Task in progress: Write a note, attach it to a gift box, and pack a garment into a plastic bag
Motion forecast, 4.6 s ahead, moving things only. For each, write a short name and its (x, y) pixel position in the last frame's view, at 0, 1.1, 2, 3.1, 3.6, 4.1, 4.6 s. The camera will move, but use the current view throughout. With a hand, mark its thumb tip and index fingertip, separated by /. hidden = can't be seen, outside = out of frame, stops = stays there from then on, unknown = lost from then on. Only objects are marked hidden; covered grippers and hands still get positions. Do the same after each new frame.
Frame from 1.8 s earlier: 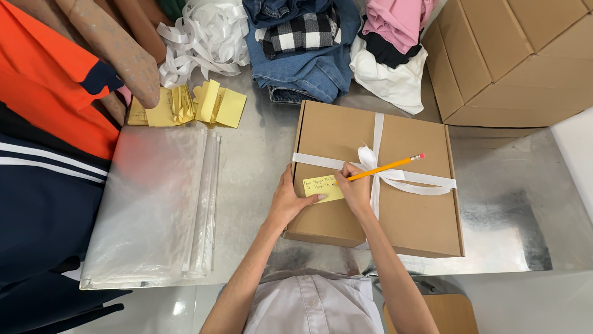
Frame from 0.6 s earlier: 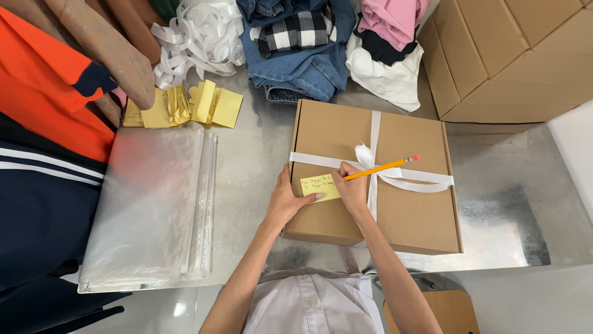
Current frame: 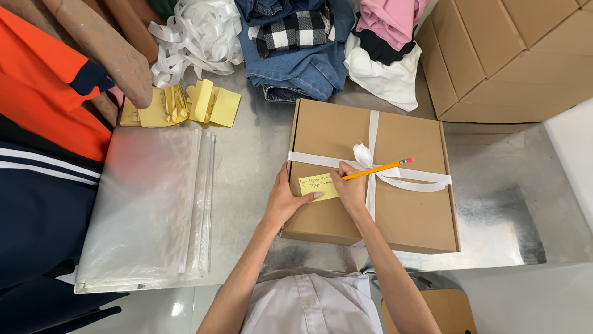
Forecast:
yellow pencil: (377, 169) (387, 168) (389, 170) (369, 193) (288, 170) (236, 151) (235, 126)
yellow handwritten note: (318, 187) (322, 187) (323, 187) (323, 186) (323, 186) (323, 184) (313, 166)
left hand: (323, 196)/(288, 161) (324, 196)/(288, 161) (324, 196)/(288, 161) (320, 173)/(283, 147) (291, 177)/(291, 178) (240, 158)/(237, 164) (239, 141)/(233, 145)
right hand: (336, 173)/(341, 182) (340, 172)/(347, 181) (344, 172)/(349, 181) (341, 147)/(337, 154) (314, 159)/(319, 119) (321, 174)/(324, 169) (321, 158)/(318, 152)

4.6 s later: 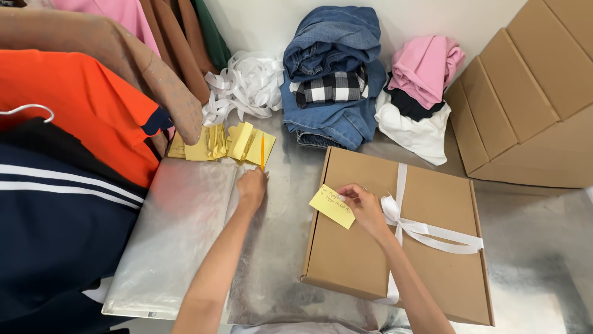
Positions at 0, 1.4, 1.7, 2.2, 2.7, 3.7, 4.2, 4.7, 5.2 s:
yellow handwritten note: (333, 206) (423, 208) (412, 214) (406, 210) (393, 213) (388, 216) (392, 227) (396, 224) (391, 212)
left hand: (264, 174)/(258, 177) (401, 195)/(379, 194) (388, 207)/(378, 190) (373, 205)/(375, 202) (370, 199)/(376, 196) (364, 206)/(363, 202) (374, 206)/(374, 203) (377, 210)/(377, 206) (379, 210)/(377, 198)
right hand: (341, 199)/(338, 192) (432, 203)/(433, 197) (418, 207)/(416, 201) (410, 205)/(410, 198) (397, 204)/(396, 198) (399, 210)/(396, 204) (398, 218)/(395, 212) (404, 212)/(401, 206) (402, 203)/(399, 197)

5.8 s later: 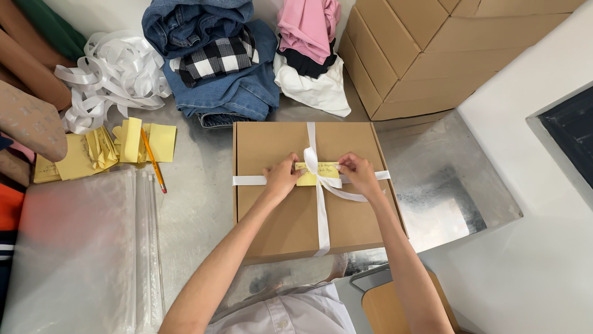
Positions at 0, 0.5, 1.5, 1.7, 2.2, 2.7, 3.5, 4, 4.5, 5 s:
left hand: (304, 171)/(299, 167) (299, 173)/(294, 163) (290, 171)/(295, 164) (290, 172)/(295, 166) (291, 170)/(294, 167) (294, 173)/(296, 166) (296, 173)/(297, 165) (298, 173)/(293, 161) (302, 178)/(297, 166) (299, 169)/(300, 167)

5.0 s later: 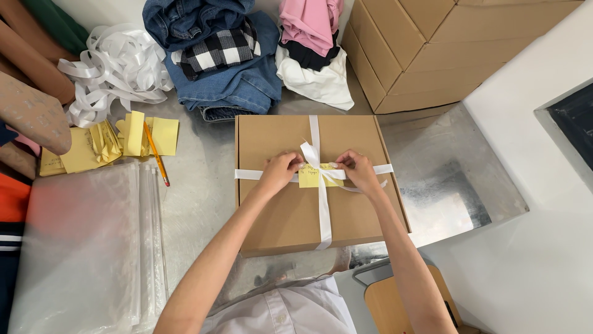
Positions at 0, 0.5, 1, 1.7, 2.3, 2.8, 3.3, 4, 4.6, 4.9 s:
yellow handwritten note: (321, 175) (318, 172) (320, 171) (319, 164) (319, 164) (310, 164) (321, 161) (320, 160) (320, 166) (319, 168)
right hand: (333, 167)/(336, 163) (323, 170)/(320, 160) (324, 166)/(322, 159) (312, 176)/(308, 163) (314, 170)/(311, 164) (322, 165)/(317, 159) (318, 171)/(313, 169) (312, 174)/(308, 173) (348, 168)/(348, 166) (343, 168)/(345, 162)

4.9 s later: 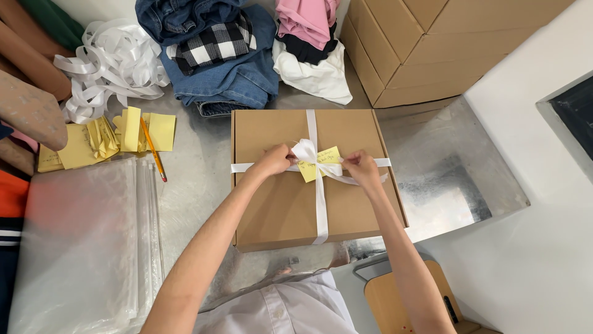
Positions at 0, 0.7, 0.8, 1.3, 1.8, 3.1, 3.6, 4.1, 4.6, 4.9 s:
left hand: (298, 162)/(298, 161) (296, 162)/(297, 161) (297, 162)/(298, 162) (299, 160)/(296, 161) (291, 140)/(293, 139) (336, 155)/(340, 157) (346, 154)/(344, 157) (345, 158)/(342, 158) (346, 153)/(341, 152) (345, 148)/(340, 148)
right hand: (344, 164)/(346, 158) (341, 170)/(342, 169) (340, 172)/(341, 171) (342, 174)/(343, 162) (339, 173)/(336, 157) (341, 167)/(350, 159) (340, 166)/(352, 157) (340, 168)/(337, 161) (337, 167)/(332, 158) (339, 167)/(333, 156)

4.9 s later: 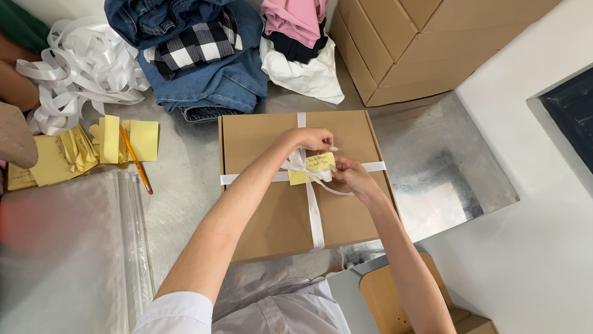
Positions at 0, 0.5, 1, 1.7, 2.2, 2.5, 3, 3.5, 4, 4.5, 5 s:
yellow handwritten note: (313, 167) (308, 165) (310, 158) (307, 159) (307, 157) (308, 155) (307, 154) (304, 161) (306, 164) stops
left hand: (336, 151)/(330, 150) (317, 126)/(322, 122) (281, 165)/(289, 153) (285, 148)/(293, 146) (288, 155)/(287, 145) (291, 155)/(289, 144) (291, 153)/(292, 141) (287, 157)/(272, 142) (280, 165)/(282, 163) (279, 157)/(280, 159) (278, 155)/(279, 157)
right hand: (330, 173)/(324, 161) (315, 163)/(317, 157) (320, 151)/(323, 150) (311, 155)/(315, 152) (313, 154)/(317, 155) (310, 152)/(315, 152) (310, 154)/(327, 142) (320, 155)/(321, 146) (318, 157)/(317, 152) (320, 158)/(318, 154) (318, 163)/(314, 160)

